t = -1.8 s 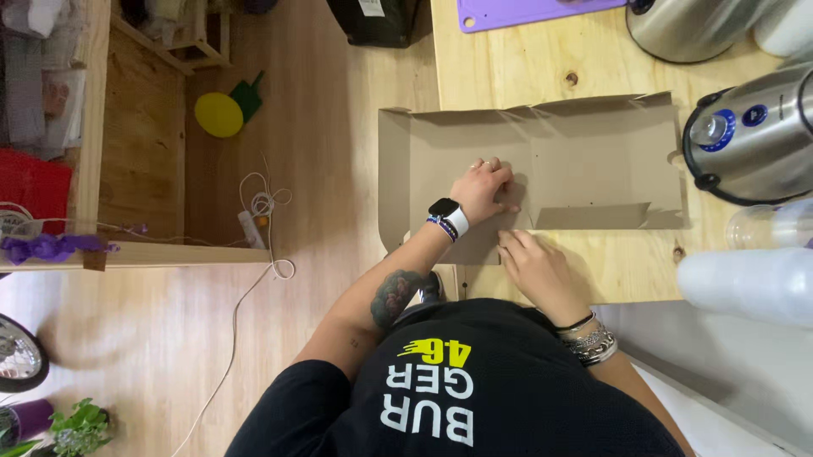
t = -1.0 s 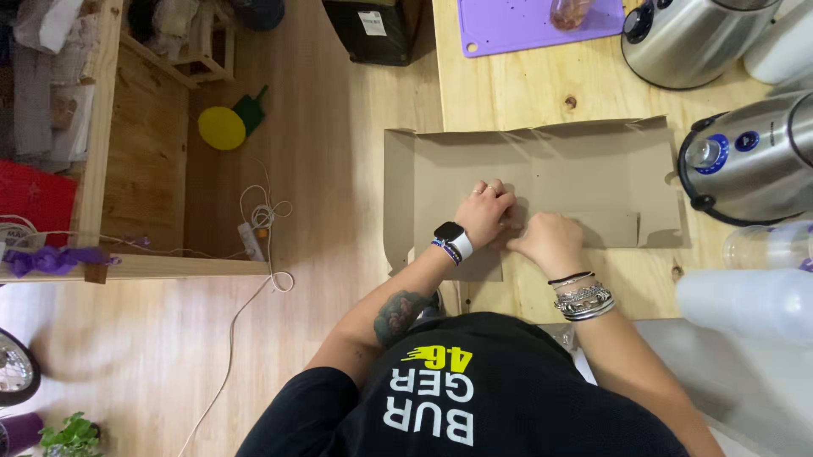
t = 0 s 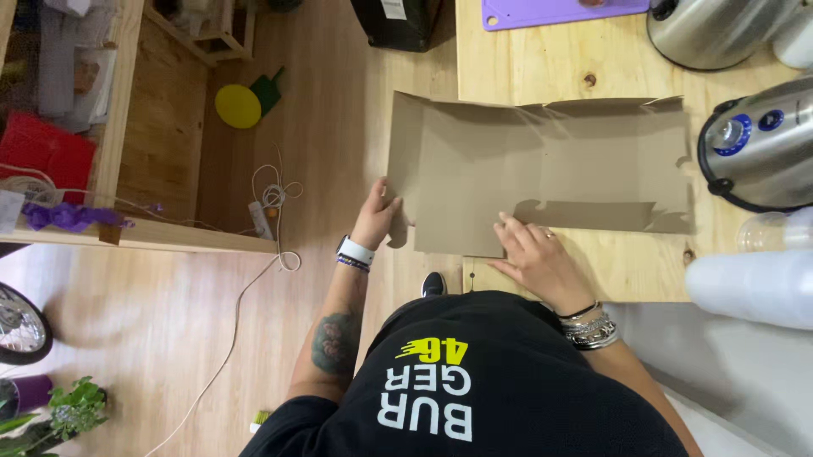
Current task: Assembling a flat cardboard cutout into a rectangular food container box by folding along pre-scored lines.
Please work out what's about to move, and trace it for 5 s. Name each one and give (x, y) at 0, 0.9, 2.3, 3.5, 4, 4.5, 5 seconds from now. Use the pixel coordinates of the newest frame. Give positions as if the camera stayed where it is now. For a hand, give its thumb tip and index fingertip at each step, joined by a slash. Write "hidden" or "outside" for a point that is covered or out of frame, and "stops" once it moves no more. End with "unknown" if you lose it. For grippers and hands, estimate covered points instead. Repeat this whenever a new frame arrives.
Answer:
brown cardboard food box: (541, 168) (609, 160) (616, 150) (613, 152) stops
left hand: (403, 201)/(392, 178) (463, 203)/(447, 175) (516, 206)/(502, 172) (503, 222)/(504, 169) (481, 221)/(478, 176) (485, 214)/(476, 192) (492, 209)/(475, 171)
right hand: (490, 264)/(495, 226) (561, 246)/(558, 213) (547, 205)/(576, 179) (548, 229)/(551, 217) (562, 231)/(567, 222) (554, 235)/(559, 221) (525, 237)/(523, 223)

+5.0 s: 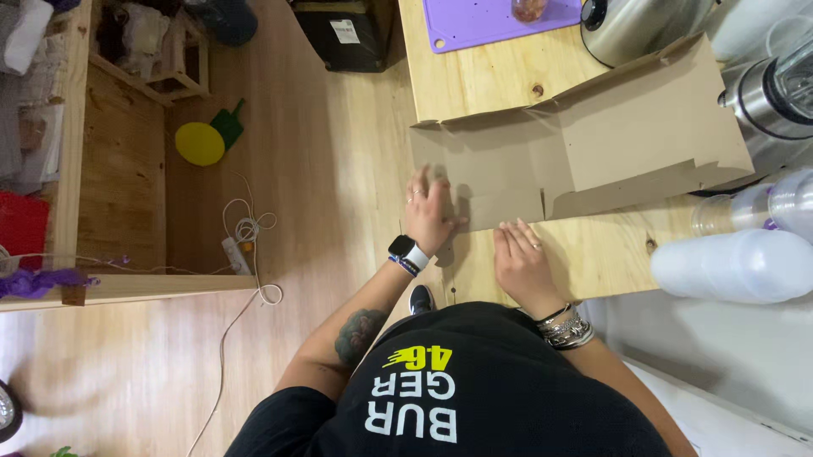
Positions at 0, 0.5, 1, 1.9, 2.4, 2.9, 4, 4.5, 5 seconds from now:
brown cardboard food box: (567, 155) (569, 155) (580, 150) (587, 154) stops
left hand: (465, 220)/(444, 186) (469, 217)/(415, 170) (476, 209)/(431, 165) (442, 233)/(452, 198) (459, 249)/(461, 222) (460, 220)/(447, 207) (444, 235)/(451, 191) (443, 236)/(451, 196) (454, 231)/(445, 206)
right hand: (499, 245)/(496, 232) (480, 252)/(474, 237) (487, 249)/(482, 235) (466, 260)/(481, 232) (471, 248)/(484, 225) (472, 265)/(476, 226) (451, 262)/(457, 235) (451, 259)/(453, 239) (480, 259)/(478, 236)

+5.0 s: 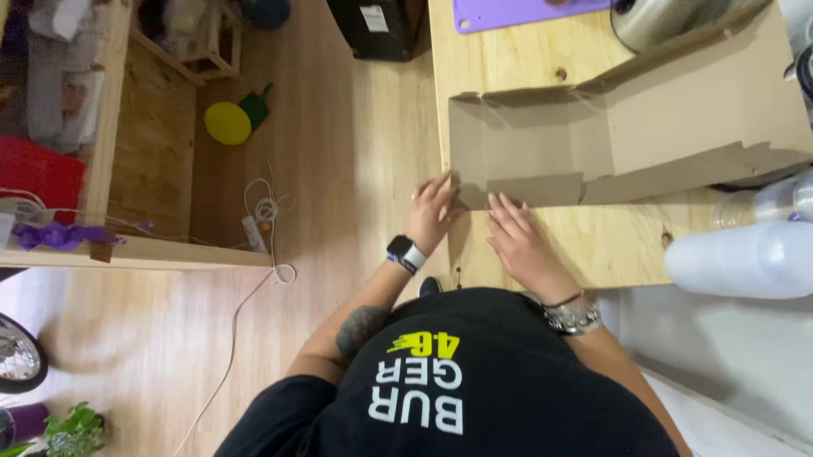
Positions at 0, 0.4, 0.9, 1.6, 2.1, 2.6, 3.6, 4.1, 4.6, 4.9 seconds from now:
brown cardboard food box: (610, 140) (609, 141) (609, 136) (611, 137) (614, 138) (613, 136) (531, 167) (489, 176) (502, 163) (507, 150)
left hand: (464, 211)/(457, 185) (475, 207)/(473, 206) (487, 200)/(487, 203) (482, 205)/(486, 208) (504, 204)/(504, 208) (506, 204)/(503, 209) (433, 203)/(426, 204) (440, 256)/(437, 283) (527, 266)/(531, 251) (532, 238)/(545, 215)
right hand: (487, 238)/(487, 215) (530, 194)/(535, 175) (523, 194)/(520, 193) (523, 197)/(517, 193) (523, 196)/(515, 188) (522, 197)/(515, 192) (532, 273)/(526, 274) (606, 247)/(585, 217) (581, 254)/(591, 239) (567, 258)/(570, 251)

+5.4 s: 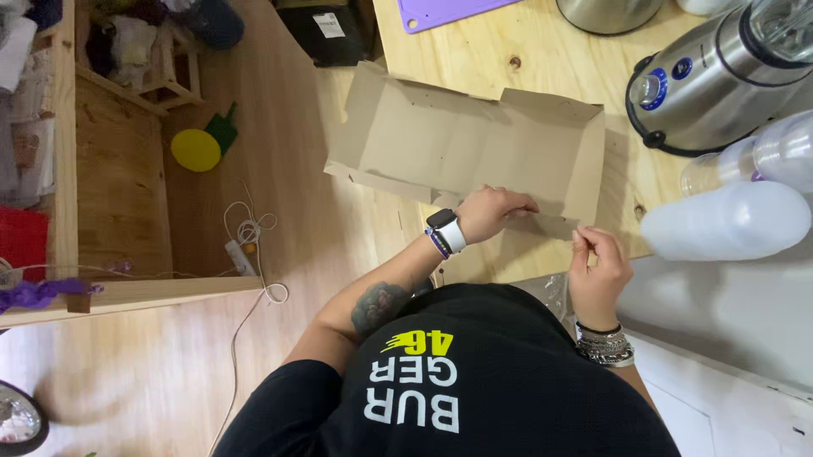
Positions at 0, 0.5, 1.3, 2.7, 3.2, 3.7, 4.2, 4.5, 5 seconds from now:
brown cardboard food box: (476, 152) (472, 149) (471, 148) (483, 153) (486, 152) (486, 148) (492, 139) (492, 133) (536, 115)
left hand: (527, 211)/(532, 210) (527, 221)/(524, 219) (528, 231)/(525, 231) (432, 226)/(427, 226) (468, 229)/(471, 219) (471, 209)/(470, 208) (493, 208)/(499, 206) (509, 207)/(512, 208) (534, 205)/(537, 205)
right hand: (577, 232)/(579, 232) (563, 237)/(555, 233) (547, 234)/(551, 222) (567, 230)/(562, 223) (549, 205)/(557, 191) (548, 200)/(557, 205) (546, 202)/(549, 203) stops

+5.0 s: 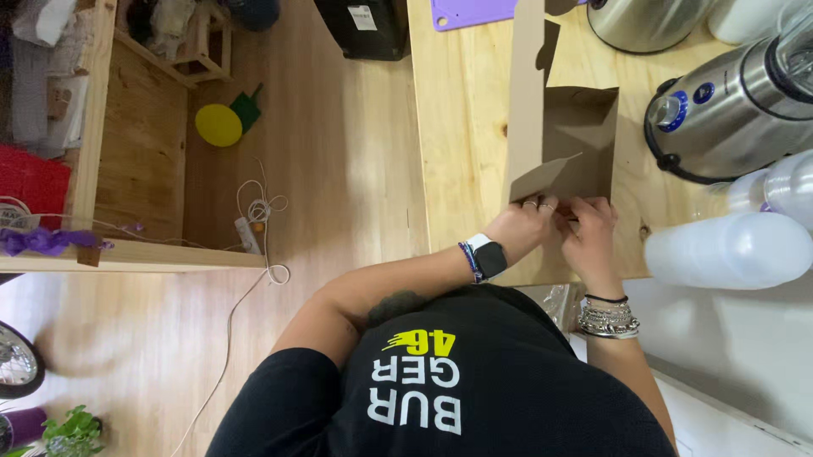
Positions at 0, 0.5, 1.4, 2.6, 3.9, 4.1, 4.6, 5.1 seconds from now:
brown cardboard food box: (553, 127) (554, 127) (543, 135) (521, 177) (588, 184) (587, 183) (586, 181) (564, 173)
left hand: (539, 215)/(542, 216) (544, 219)/(548, 218) (526, 221)/(530, 222) (461, 239)/(455, 210) (510, 220)/(517, 219) (510, 219)/(512, 218) (512, 218)/(509, 220) (517, 221)/(507, 225)
right hand: (553, 213)/(556, 211) (557, 219)/(559, 213) (545, 223)/(551, 222) (551, 254)/(565, 221) (529, 264)/(545, 246) (540, 257)/(544, 248) (538, 254)/(536, 255) (530, 247)/(531, 246)

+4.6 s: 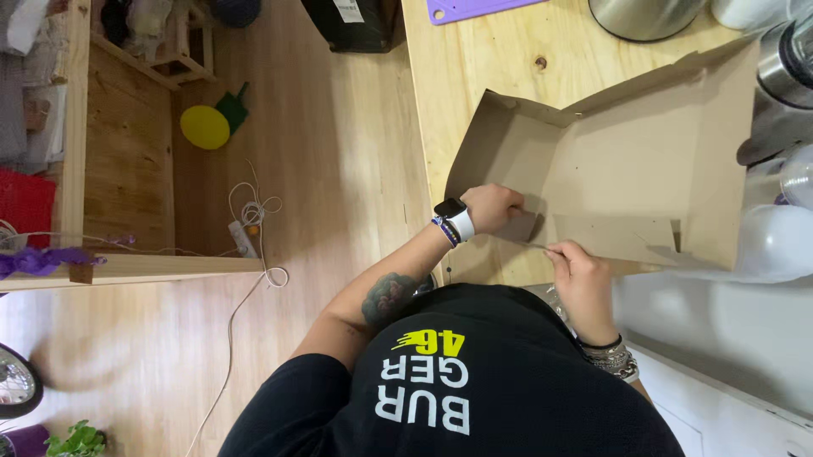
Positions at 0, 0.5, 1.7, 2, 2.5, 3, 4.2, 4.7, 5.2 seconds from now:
brown cardboard food box: (594, 171) (572, 164) (564, 160) (562, 157) (560, 161) (552, 150) (559, 147) (558, 145) (550, 165)
left hand: (518, 212)/(515, 214) (525, 215)/(514, 219) (513, 208)/(518, 211) (517, 208)/(517, 211) (518, 209)/(519, 213) (524, 213)/(541, 192) (557, 209)/(567, 209) (544, 207)/(559, 208) (556, 239)/(568, 232)
right hand: (549, 249)/(546, 249) (540, 242)/(541, 240) (530, 242)/(530, 239) (531, 242)/(531, 240) (530, 242)/(531, 240) (583, 258)/(587, 254) (585, 222)/(577, 224) (571, 220)/(569, 233) (599, 231)/(664, 195)

